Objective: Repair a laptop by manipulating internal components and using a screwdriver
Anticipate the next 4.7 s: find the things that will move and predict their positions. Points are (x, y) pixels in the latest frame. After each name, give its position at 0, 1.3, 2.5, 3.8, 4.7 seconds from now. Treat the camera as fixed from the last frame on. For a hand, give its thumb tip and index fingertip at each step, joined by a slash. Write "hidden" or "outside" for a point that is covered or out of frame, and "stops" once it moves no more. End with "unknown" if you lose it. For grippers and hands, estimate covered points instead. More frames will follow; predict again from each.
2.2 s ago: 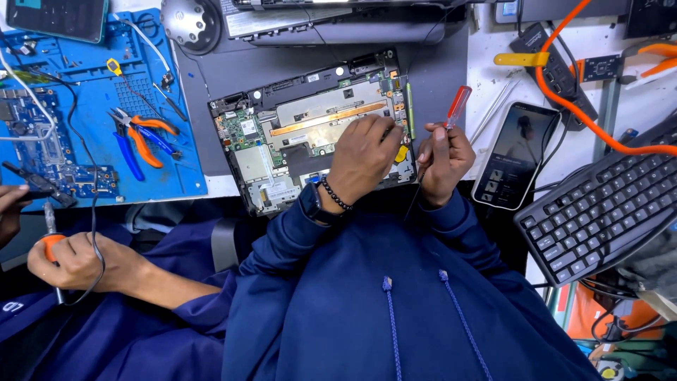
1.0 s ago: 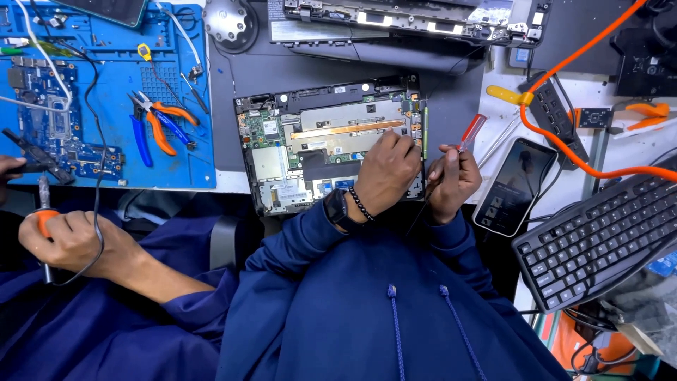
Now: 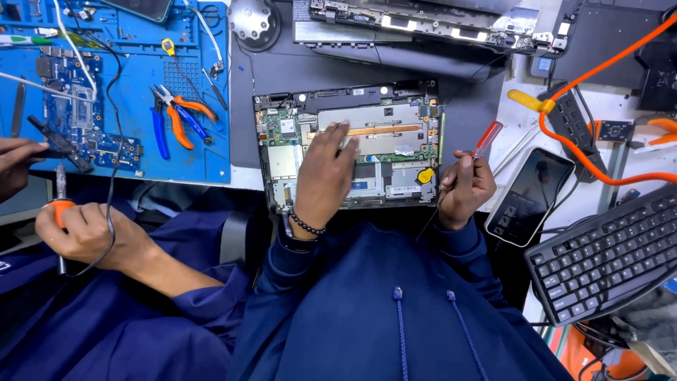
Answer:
left hand: (355, 158)/(360, 141) (265, 126)/(258, 118) (312, 135)/(309, 131) (299, 137)/(299, 128) (252, 140)/(244, 123)

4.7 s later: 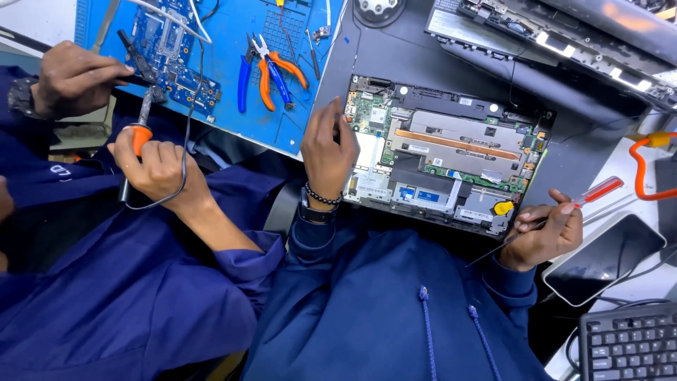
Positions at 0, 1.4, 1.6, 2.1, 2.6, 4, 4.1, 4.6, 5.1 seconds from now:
red-handled screwdriver: (578, 202) (577, 206) (573, 206) (568, 202) (567, 199) (438, 177) (423, 159) (412, 133) (407, 138)
left hand: (341, 119)/(339, 99) (353, 109)/(346, 101) (354, 108)/(347, 100) (380, 130)/(373, 115) (404, 120)/(403, 113) (361, 118)/(363, 108) (357, 113)/(359, 102) (357, 106)/(361, 97) (349, 107)/(352, 98)
right hand: (573, 205)/(548, 194) (572, 209)/(545, 201) (570, 208)/(544, 199) (564, 201)/(540, 196) (560, 198)/(539, 191) (437, 190)/(435, 160) (427, 174)/(433, 138) (418, 144)/(416, 114) (410, 151)/(405, 123)

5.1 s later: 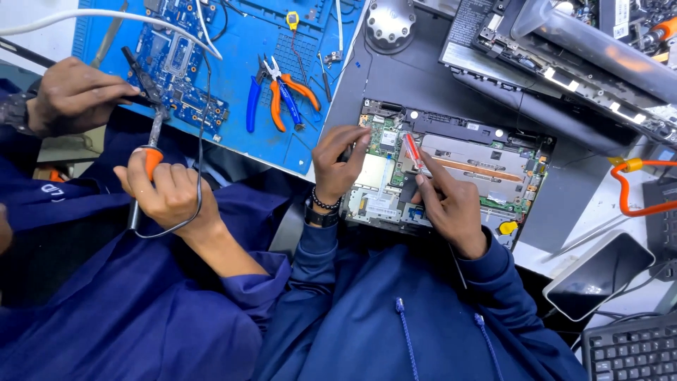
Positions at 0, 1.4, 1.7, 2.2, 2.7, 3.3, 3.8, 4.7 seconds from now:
red-handled screwdriver: (420, 167) (422, 169) (423, 168) (427, 168) (424, 169) (425, 169) (421, 171) (518, 194)
right hand: (422, 179)/(418, 153) (425, 180)/(421, 155) (426, 179)/(423, 157) (430, 179)/(430, 151) (429, 178)/(425, 159) (430, 178)/(426, 158) (427, 179)/(425, 158) (515, 203)/(528, 184)

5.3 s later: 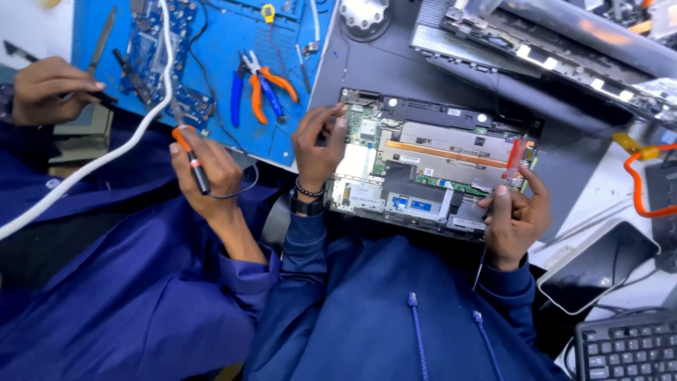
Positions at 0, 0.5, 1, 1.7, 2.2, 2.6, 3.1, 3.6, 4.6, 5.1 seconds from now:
red-handled screwdriver: (509, 175) (510, 181) (511, 166) (493, 171) (500, 173) (509, 167) (489, 161) (472, 162) stops
left hand: (347, 124)/(346, 109) (370, 141)/(362, 127) (394, 134)/(382, 119) (394, 132)/(389, 116) (406, 130)/(404, 128) (406, 126)/(401, 100) (417, 131)/(420, 115) (405, 131)/(419, 118) (410, 118)/(419, 110) (416, 119)/(425, 107)
right hand: (504, 187)/(521, 168) (509, 185)/(528, 167) (507, 174)/(523, 155) (489, 186)/(501, 167) (492, 193)/(504, 171) (503, 178)/(519, 156) (482, 185)/(496, 146) (467, 183)/(484, 145) (470, 182)/(497, 141) (471, 185)/(497, 144)

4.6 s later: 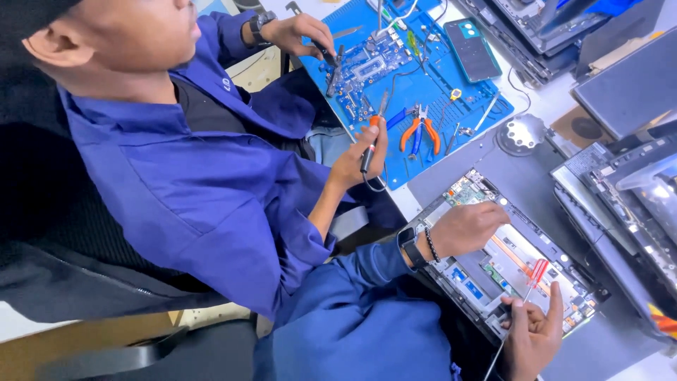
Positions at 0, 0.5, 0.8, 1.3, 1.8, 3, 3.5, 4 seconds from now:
red-handled screwdriver: (531, 286) (531, 287) (530, 285) (528, 285) (528, 285) (530, 292) (542, 271) (548, 266)
left hand: (497, 222)/(508, 222) (500, 226)/(512, 223) (501, 227)/(509, 223) (495, 214)/(501, 213) (494, 214)/(499, 213) (482, 221)/(484, 206) (463, 226)/(461, 203) (462, 236)/(466, 211)
right hand: (517, 300)/(556, 284) (517, 302)/(555, 286) (518, 298)/(553, 283) (517, 297)/(553, 282) (516, 297)/(552, 282) (516, 307)/(544, 289) (523, 292)/(552, 272) (530, 282)/(546, 271)

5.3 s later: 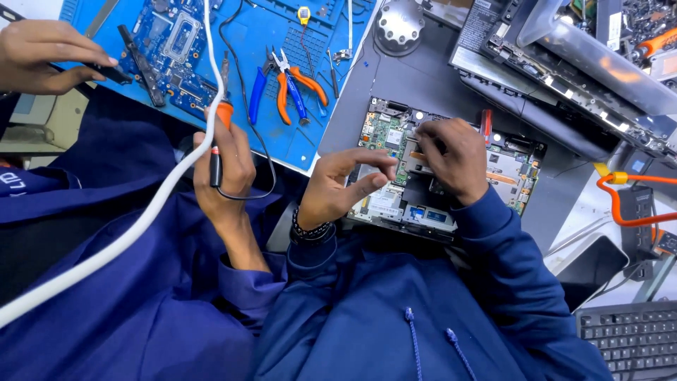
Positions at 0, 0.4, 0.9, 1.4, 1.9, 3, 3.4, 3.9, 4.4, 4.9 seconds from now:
left hand: (391, 175)/(395, 153) (386, 132)/(386, 115) (394, 140)/(395, 121) (393, 137)/(394, 117) (393, 137)/(393, 119) (390, 137)/(391, 124) (404, 131)/(398, 116) (410, 120)/(400, 119) (407, 117)/(400, 122) (398, 119)/(400, 118)
right hand: (418, 136)/(417, 130) (412, 129)/(410, 126) (410, 127)/(410, 113) (408, 125)/(403, 123) (406, 127)/(405, 122) (422, 136)/(424, 134) (444, 165)/(444, 148) (479, 185)/(492, 173) (475, 180)/(480, 168) (478, 177)/(481, 166)

